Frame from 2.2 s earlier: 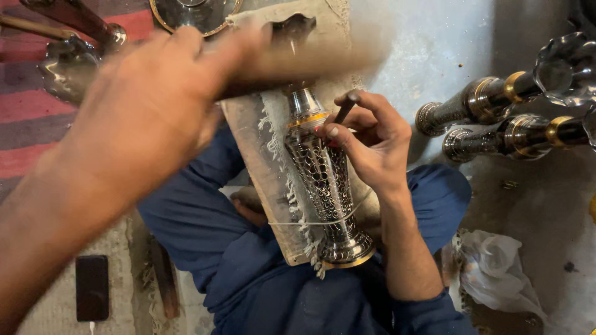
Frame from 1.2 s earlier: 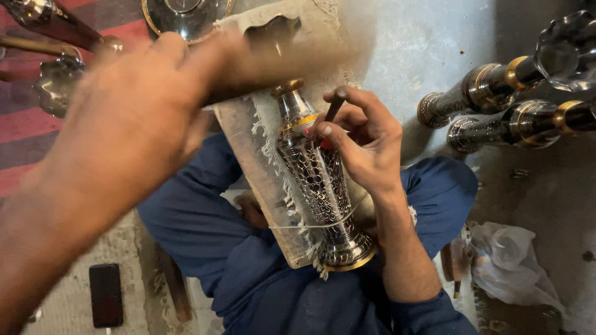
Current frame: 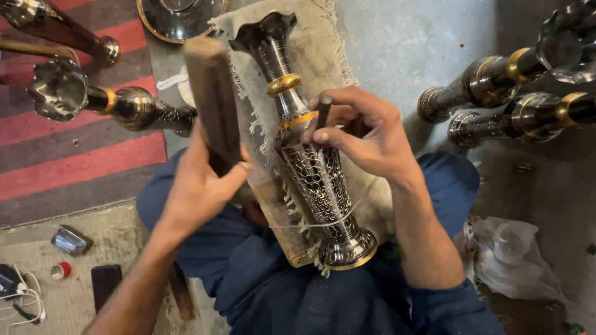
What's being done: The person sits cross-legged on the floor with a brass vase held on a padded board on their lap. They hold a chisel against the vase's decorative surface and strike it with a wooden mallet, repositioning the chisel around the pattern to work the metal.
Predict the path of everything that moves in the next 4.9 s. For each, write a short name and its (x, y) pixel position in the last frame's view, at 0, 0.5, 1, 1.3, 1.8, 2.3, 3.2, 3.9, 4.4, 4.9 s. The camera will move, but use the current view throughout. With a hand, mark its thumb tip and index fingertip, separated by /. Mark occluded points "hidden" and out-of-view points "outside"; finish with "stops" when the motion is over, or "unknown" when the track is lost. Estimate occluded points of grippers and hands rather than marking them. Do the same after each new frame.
wooden mallet stick: (216, 112) (210, 71) (216, 99) (207, 110) (208, 92) (202, 103) (208, 119) (194, 132) (207, 105) (229, 88)
small metal chisel: (322, 118) (320, 121) (312, 122) (308, 123) (308, 122) (309, 123) (301, 129) (320, 123) (323, 125) (325, 122)
left hand: (245, 161)/(232, 120) (204, 143)/(189, 56) (197, 135)/(214, 64) (187, 130)/(219, 69) (197, 131)/(212, 55) (184, 134)/(216, 69) (191, 146)/(208, 88) (239, 173)/(224, 137) (198, 130)/(225, 73) (212, 132)/(228, 53)
right hand: (321, 135)/(321, 105) (317, 139)/(317, 104) (311, 139)/(308, 103) (309, 139)/(306, 105) (310, 140)/(304, 106) (311, 141)/(306, 106) (307, 146)/(299, 112) (318, 140)/(317, 105) stops

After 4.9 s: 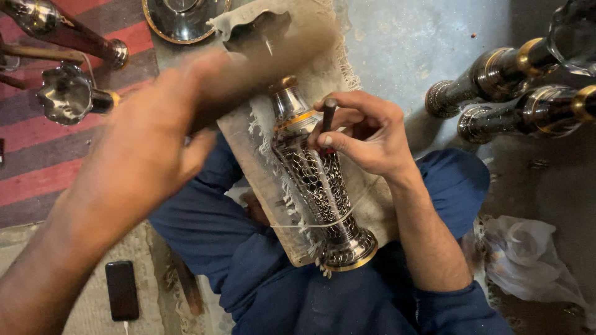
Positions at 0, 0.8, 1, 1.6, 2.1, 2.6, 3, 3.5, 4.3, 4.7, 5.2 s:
wooden mallet stick: (228, 88) (227, 77) (224, 74) (210, 88) (206, 98) (199, 120) (264, 192) (257, 205) (271, 180) (253, 131) (213, 117)
small metal chisel: (327, 120) (324, 122) (324, 121) (327, 121) (325, 127) (391, 95) (412, 121) (460, 144) (381, 127) (385, 129) (380, 128)
engraved black and brass vase: (306, 157) (306, 157) (306, 157) (306, 157) (306, 157) (306, 157) (306, 157) (325, 139) (329, 149) stops
left hand: (212, 133)/(223, 54) (212, 128)/(220, 44) (193, 126)/(229, 62) (191, 124)/(212, 46) (185, 115)/(237, 62) (187, 174)/(185, 126) (270, 208)/(256, 177) (407, 230)/(416, 226) (274, 208)/(266, 177) (241, 155)/(240, 105) (213, 117)/(230, 71)
right hand: (324, 137)/(322, 102) (323, 139)/(319, 105) (322, 139)/(319, 103) (325, 138)/(325, 106) (323, 140)/(322, 108) (382, 102)/(394, 73) (404, 129)/(419, 101) (449, 147)/(466, 127) (371, 136)/(386, 110) (374, 136)/(392, 113) (372, 136)/(385, 113)

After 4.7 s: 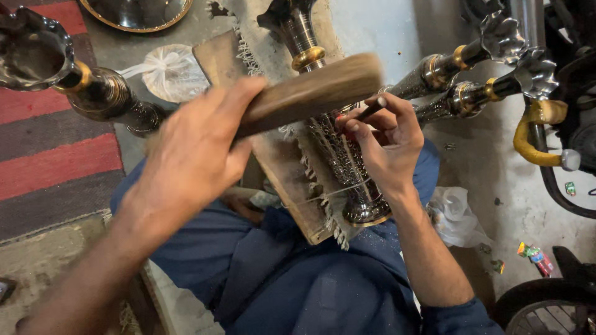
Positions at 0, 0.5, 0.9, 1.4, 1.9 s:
wooden mallet stick: (270, 107) (253, 82) (290, 77) (236, 82) (291, 71)
left hand: (245, 139)/(262, 79) (233, 90)/(283, 32) (247, 109)/(290, 29) (241, 95)/(289, 38) (238, 89)/(290, 37)

